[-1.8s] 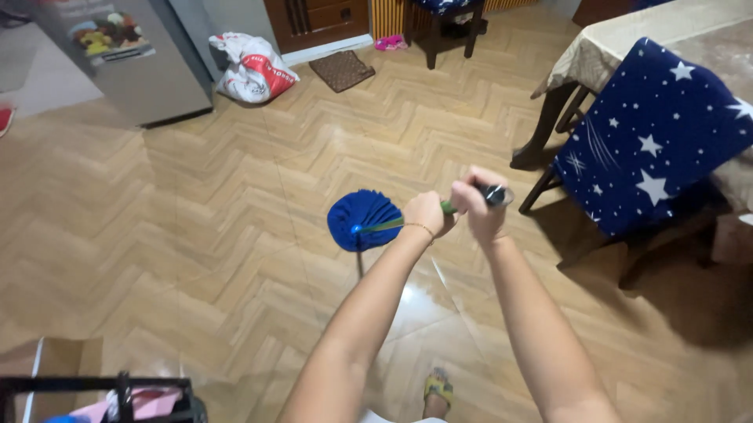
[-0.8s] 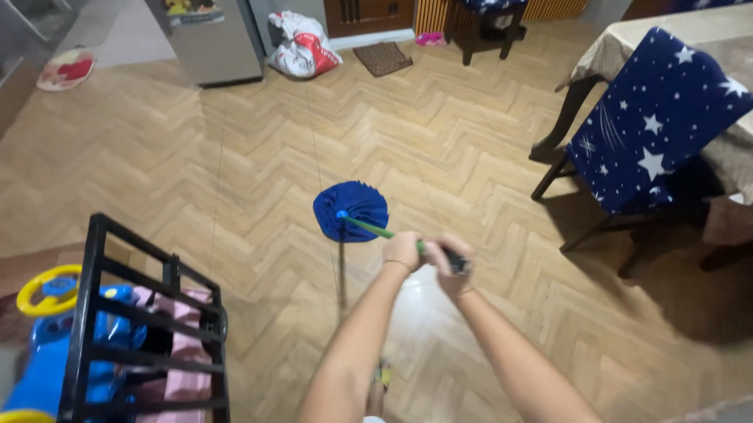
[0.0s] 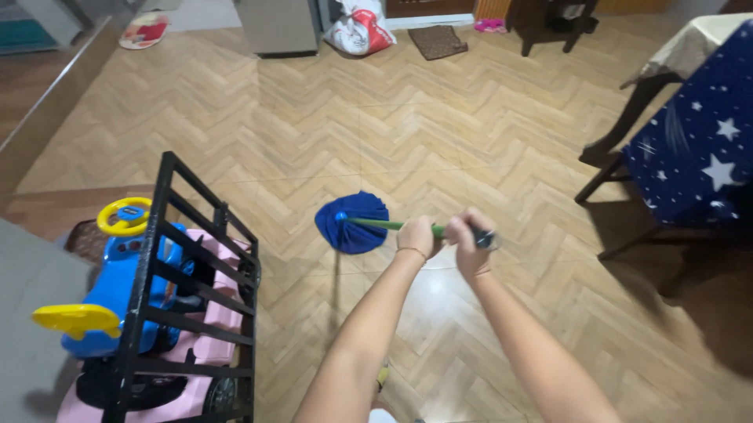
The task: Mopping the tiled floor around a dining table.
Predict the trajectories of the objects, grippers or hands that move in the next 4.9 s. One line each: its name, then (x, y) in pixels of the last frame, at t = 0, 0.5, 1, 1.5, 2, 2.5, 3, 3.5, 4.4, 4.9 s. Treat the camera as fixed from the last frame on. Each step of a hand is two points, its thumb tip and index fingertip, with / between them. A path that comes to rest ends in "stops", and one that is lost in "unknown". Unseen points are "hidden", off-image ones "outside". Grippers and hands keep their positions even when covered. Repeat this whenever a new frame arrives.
blue mop with green handle: (369, 223) (300, 234) (243, 222) (225, 238) (253, 219) (312, 204) (344, 157) (374, 164) (442, 242) (443, 217)
left hand: (443, 237)/(435, 234) (370, 205)/(360, 207) (300, 205)/(294, 208) (294, 194)/(289, 201) (303, 224)/(305, 225) (379, 189)/(379, 189) (379, 189)/(383, 184) (427, 189)/(429, 181) (517, 267)/(524, 279) (472, 257)/(473, 260)
right hand: (455, 219)/(456, 231) (346, 181)/(352, 193) (243, 237)/(249, 239) (240, 174)/(252, 186) (264, 237)/(272, 240) (340, 171)/(347, 182) (358, 181)/(363, 186) (417, 155)/(416, 170) (548, 271)/(539, 287) (469, 263)/(468, 269)

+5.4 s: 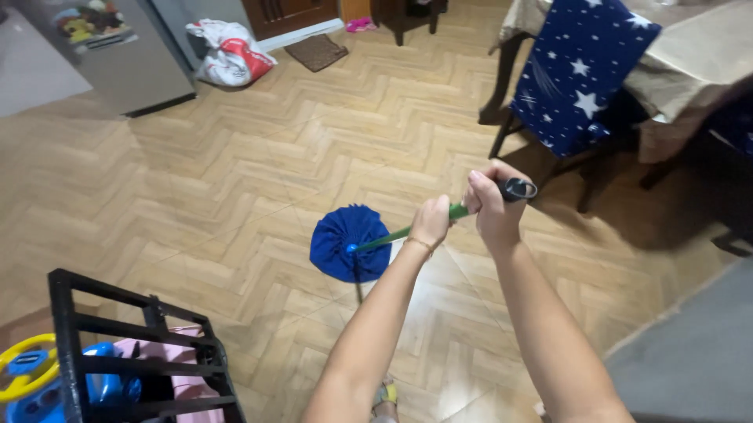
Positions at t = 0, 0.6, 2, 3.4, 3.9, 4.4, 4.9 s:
blue mop with green handle: (376, 243) (320, 193) (440, 206) (473, 224) (534, 278) (513, 266) (563, 303)
left hand: (447, 204)/(448, 214) (360, 196)/(366, 201) (474, 217)/(476, 225) (503, 239)/(507, 235) (580, 265)/(587, 274) (530, 272)/(533, 273) (606, 302)/(604, 302)
right hand: (475, 174)/(479, 190) (356, 189)/(361, 189) (517, 211)/(507, 215) (574, 230)/(560, 236) (733, 267)/(718, 277) (613, 312)/(601, 320) outside/(752, 354)

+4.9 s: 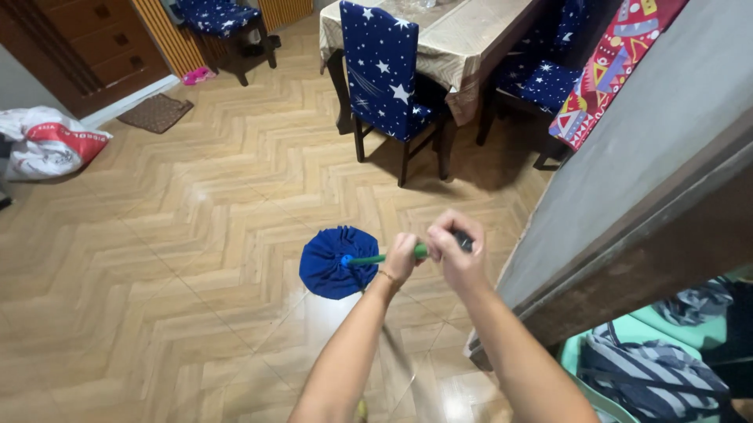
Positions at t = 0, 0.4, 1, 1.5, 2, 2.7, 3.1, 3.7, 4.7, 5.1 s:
blue mop with green handle: (365, 260) (352, 223) (324, 196) (345, 211) (428, 230) (368, 247) (332, 259) (283, 384) outside outside
left hand: (420, 246)/(420, 247) (392, 225)/(397, 236) (364, 208)/(365, 215) (389, 210)/(389, 218) (457, 241)/(462, 247) (460, 214)/(456, 212) (395, 251)/(396, 252) (371, 304)/(366, 304) (398, 392)/(396, 388) outside
right hand: (436, 232)/(440, 241) (393, 221)/(397, 236) (354, 186)/(352, 198) (378, 193)/(380, 209) (462, 242)/(463, 256) (498, 155)/(498, 172) (423, 242)/(425, 256) (395, 299)/(402, 316) outside outside

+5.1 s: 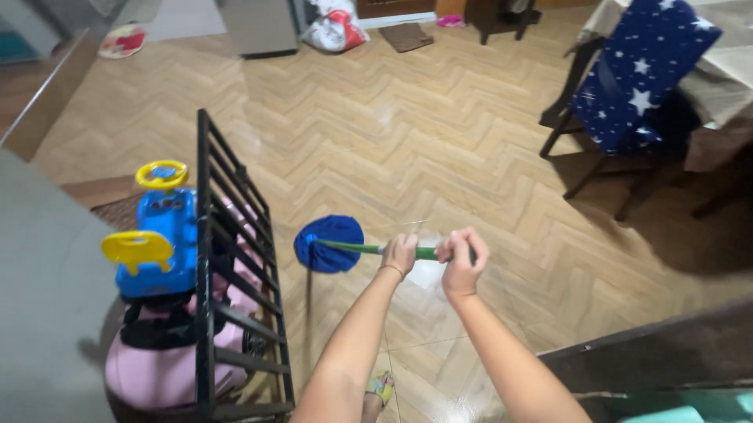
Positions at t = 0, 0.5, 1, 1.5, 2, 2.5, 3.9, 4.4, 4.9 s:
blue mop with green handle: (349, 247) (329, 256) (300, 244) (287, 229) (330, 217) (350, 215) (469, 276) (533, 184) (590, 165)
left hand: (415, 244)/(415, 245) (394, 233)/(388, 224) (352, 230)/(353, 231) (328, 234)/(329, 235) (369, 202)/(376, 208) (394, 215)/(398, 216) (544, 249)/(542, 255) (586, 191)/(587, 201) (688, 175)/(689, 188)
right hand: (456, 233)/(454, 247) (420, 188)/(423, 208) (362, 211)/(364, 228) (323, 230)/(327, 243) (359, 183)/(368, 198) (402, 201)/(402, 216) (627, 228)/(628, 252) (656, 139)/(652, 156) outside

